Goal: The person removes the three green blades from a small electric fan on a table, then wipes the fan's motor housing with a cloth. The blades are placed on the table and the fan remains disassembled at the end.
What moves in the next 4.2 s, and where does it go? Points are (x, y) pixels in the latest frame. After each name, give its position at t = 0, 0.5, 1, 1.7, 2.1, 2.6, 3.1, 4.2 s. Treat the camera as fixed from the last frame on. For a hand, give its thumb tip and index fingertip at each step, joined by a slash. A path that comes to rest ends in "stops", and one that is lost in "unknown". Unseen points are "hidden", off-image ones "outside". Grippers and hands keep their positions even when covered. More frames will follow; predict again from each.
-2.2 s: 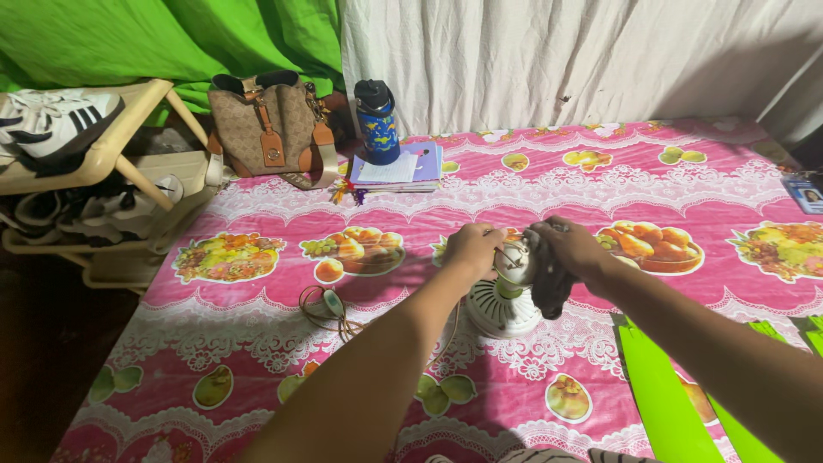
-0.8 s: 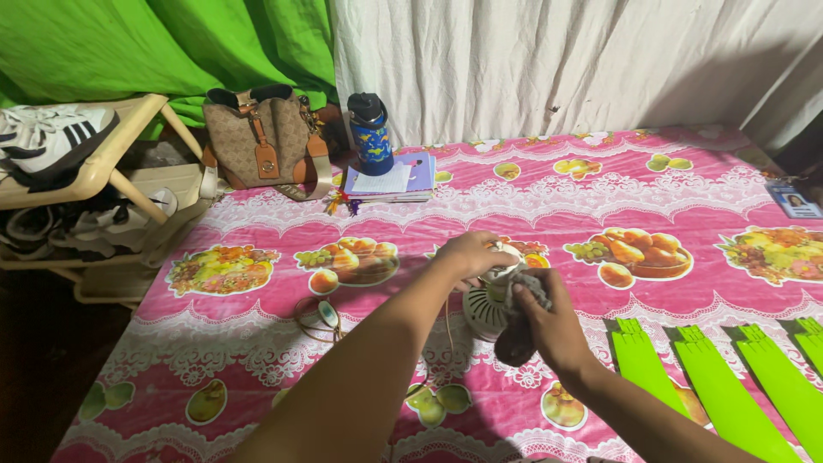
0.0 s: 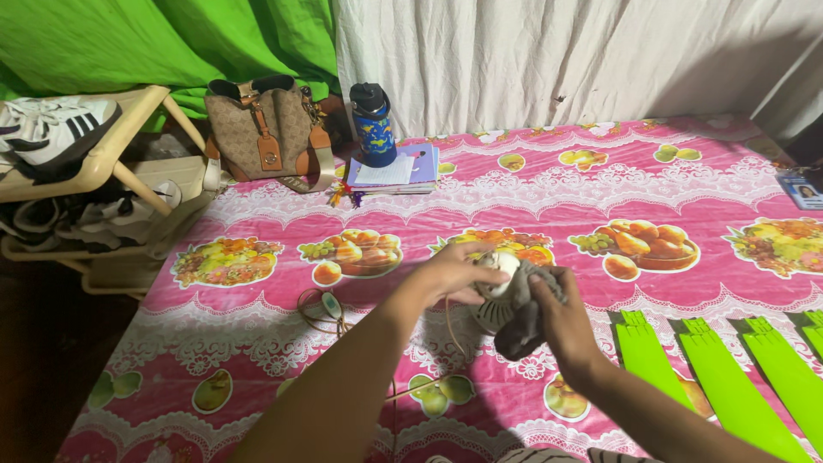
white and green fan motor housing: (499, 292) (477, 305) (483, 308) (488, 302) (483, 279) (472, 273) (480, 281) (471, 281)
dark grey cloth: (525, 315) (490, 348) (503, 347) (512, 341) (488, 322) (486, 303) (498, 308) (477, 313)
left hand: (502, 278)/(496, 251) (441, 340)/(463, 291) (446, 344)/(472, 293) (461, 322)/(469, 283) (469, 282)/(460, 262) (466, 275)/(463, 270) (474, 284)/(463, 269) (438, 265)/(461, 298)
right hand: (536, 279)/(532, 277) (487, 313)/(479, 310) (494, 300)/(491, 299) (501, 303)/(504, 295) (511, 288)/(504, 287) (505, 265)/(499, 267) (512, 270)/(503, 266) (472, 279)/(463, 279)

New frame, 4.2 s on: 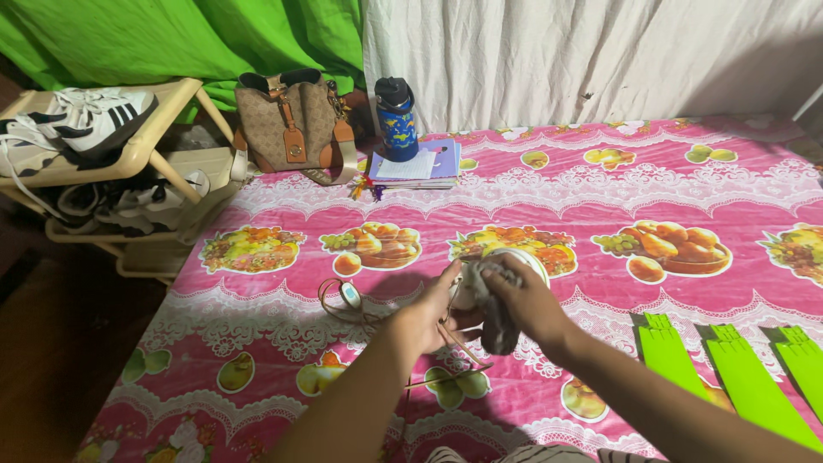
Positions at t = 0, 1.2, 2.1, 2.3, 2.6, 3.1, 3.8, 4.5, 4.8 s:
white and green fan motor housing: (490, 279) (491, 283) (499, 272) (506, 275) (504, 284) (490, 291) (508, 296) (519, 243) (523, 259)
dark grey cloth: (495, 311) (513, 309) (512, 303) (517, 311) (522, 314) (503, 348) (516, 350) (536, 303) (541, 310)
left hand: (458, 262)/(479, 296) (481, 261)/(489, 290) (507, 249)/(495, 266) (511, 251)/(492, 261) (505, 262)/(487, 271) (470, 280)/(474, 293) (479, 288)/(496, 312) (472, 256)/(510, 270) (479, 266)/(517, 292)
right hand: (492, 277)/(482, 277) (504, 269)/(496, 268) (523, 270)/(517, 266) (535, 279)/(530, 271) (537, 278)/(524, 276) (508, 306)/(493, 309) (523, 309)/(507, 307) (539, 274)/(531, 267) (538, 276)/(527, 272)

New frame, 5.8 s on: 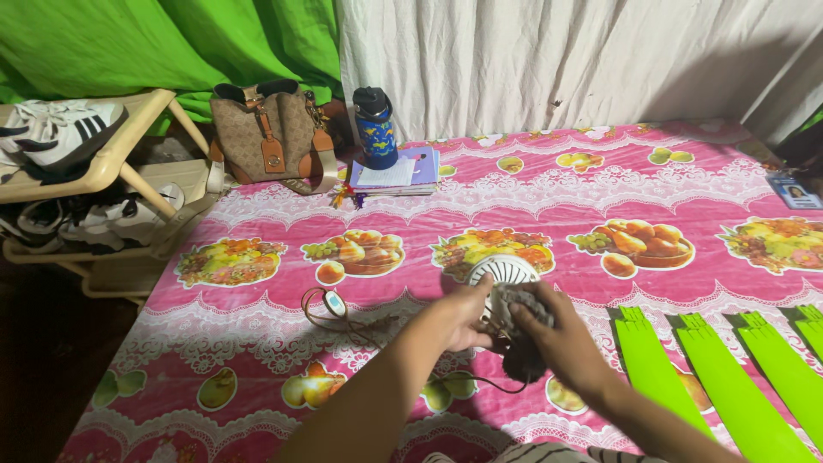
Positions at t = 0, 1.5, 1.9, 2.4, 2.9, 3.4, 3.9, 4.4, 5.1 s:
white and green fan motor housing: (495, 292) (486, 293) (502, 256) (514, 229) (528, 226) (524, 229) (521, 235) (506, 241) (500, 242)
dark grey cloth: (521, 334) (506, 337) (528, 299) (542, 271) (551, 289) (551, 292) (540, 294) (546, 313) (546, 304)
left hand: (487, 275)/(506, 301) (487, 290)/(490, 304) (488, 262)/(500, 278) (494, 240)/(508, 254) (518, 246)/(524, 249) (499, 247)/(518, 260) (501, 250)/(522, 261) (495, 254)/(512, 261) (492, 246)/(508, 255)
right hand: (513, 308)/(509, 300) (511, 296)/(497, 301) (528, 258)/(515, 253) (537, 233)/(525, 229) (556, 243)/(543, 237) (555, 249)/(541, 242) (533, 263)/(534, 252) (541, 270)/(533, 265) (535, 271)/(538, 255)

